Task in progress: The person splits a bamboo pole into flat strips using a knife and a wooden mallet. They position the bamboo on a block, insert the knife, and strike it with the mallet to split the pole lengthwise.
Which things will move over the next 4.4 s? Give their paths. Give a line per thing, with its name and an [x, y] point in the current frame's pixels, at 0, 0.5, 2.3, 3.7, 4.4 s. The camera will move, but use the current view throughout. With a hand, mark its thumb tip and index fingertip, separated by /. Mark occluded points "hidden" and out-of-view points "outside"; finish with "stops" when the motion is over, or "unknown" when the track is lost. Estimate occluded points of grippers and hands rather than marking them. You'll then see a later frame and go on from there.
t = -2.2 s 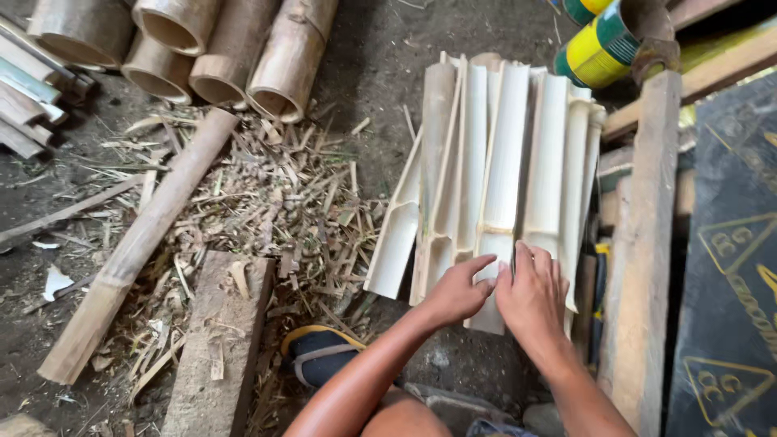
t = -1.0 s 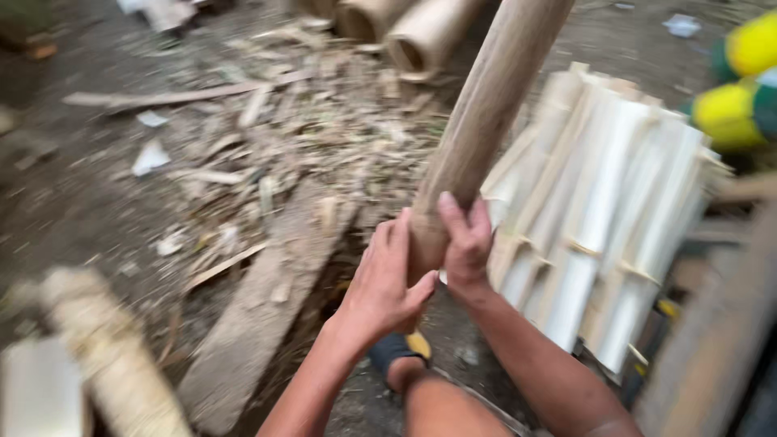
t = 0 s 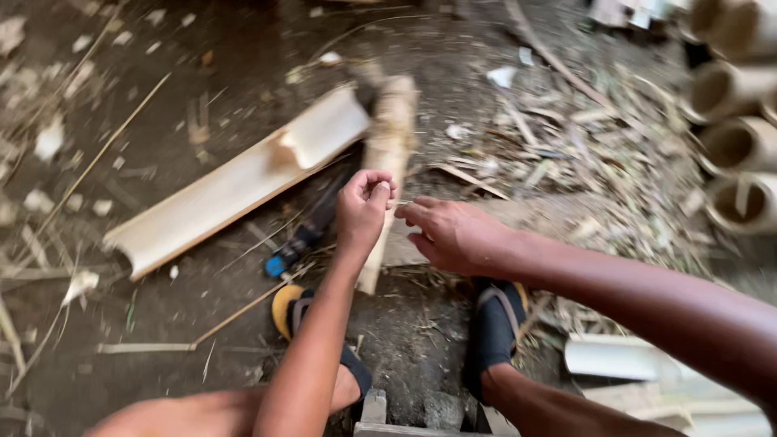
wooden club mallet: [385, 176] [409, 182] [513, 189] stops
long knife with black and blue handle: [318, 218] [318, 218] [326, 207] [504, 60] [453, 41]
half-round bamboo section: [240, 182] [241, 177] hidden outside outside
left hand: [385, 184]/[390, 180] [356, 160]/[349, 145] [311, 256]/[292, 237] [461, 250]/[438, 213] [438, 230]/[419, 193]
right hand: [418, 240]/[403, 214] [383, 166]/[406, 115] unknown

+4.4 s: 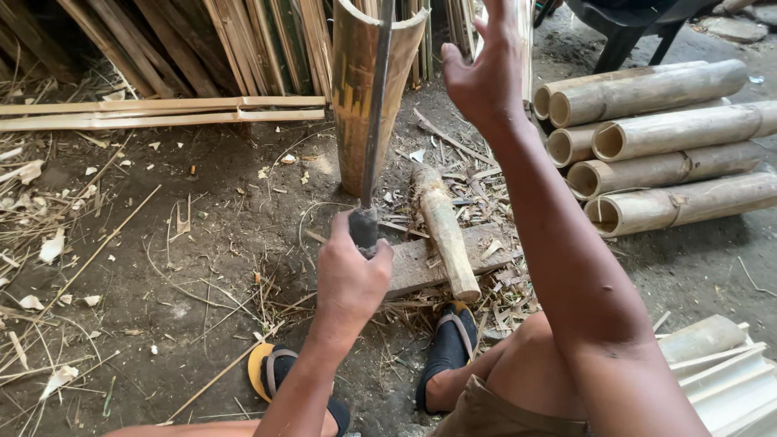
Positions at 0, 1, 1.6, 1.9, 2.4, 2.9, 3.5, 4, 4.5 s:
wooden club mallet: [446, 233] [446, 233] [446, 233] [439, 227] [533, 69] [428, 37] [707, 1] [528, 53] [405, 127]
long knife with black and blue handle: [375, 134] [390, 130] [384, 139] [384, 155] [395, 129] [380, 127] [362, 140] [375, 156] [367, 186]
half-round bamboo section: [368, 97] [368, 90] [379, 98] [383, 116] [391, 95] [381, 92] [396, 119] [413, 112] [420, 108]
left hand: [383, 242]/[368, 222] [388, 239]/[363, 209] [387, 237]/[376, 218] [390, 238]/[375, 219] [401, 231]/[390, 218] [390, 216]/[381, 192] [350, 208]/[337, 212] [359, 214]/[345, 221] [364, 220]/[353, 226]
right hand: [450, 45]/outside [395, 59]/[397, 18] [441, 169]/[447, 174] [432, 271]/[459, 239] [508, 176]/[554, 108] [488, 142]/[495, 53] [510, 90]/outside [496, 153]/[537, 69] [436, 222]/[457, 147]

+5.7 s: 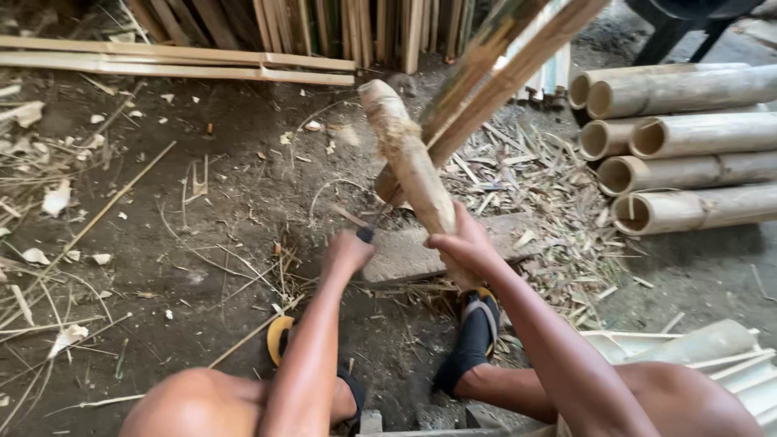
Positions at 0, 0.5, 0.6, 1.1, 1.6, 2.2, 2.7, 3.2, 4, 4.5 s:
wooden club mallet: [415, 176] [397, 220] [401, 226] [362, 208] [316, 198] stops
long knife with black and blue handle: [374, 221] [353, 231] [351, 234] [296, 228] [269, 223] [247, 248] [247, 248] hidden hidden hidden
green-mottled split bamboo strip: hidden [452, 77] [426, 93] [426, 93] [426, 93] [429, 80] [455, 120] [676, 264] outside outside
pale split bamboo strip: hidden [503, 115] [483, 151] [483, 151] [483, 151] [476, 161] [516, 173] [693, 315] outside outside
left hand: [366, 241]/[351, 242] [337, 263]/[327, 260] [329, 271]/[320, 267] [307, 263]/[294, 272] [281, 242]/[275, 247] [368, 163]/[345, 135] [420, 198]/[409, 213] [585, 329]/[561, 330] outside/[636, 435] [582, 292]/[585, 278]
right hand: [425, 241]/[448, 196] [416, 267]/[428, 234] [417, 272]/[430, 238] [369, 263]/[390, 221] [366, 251]/[365, 240] [431, 204]/[434, 209] [493, 218]/[491, 213] [600, 355]/[607, 347] [650, 421]/[666, 425] [588, 256]/[600, 258]

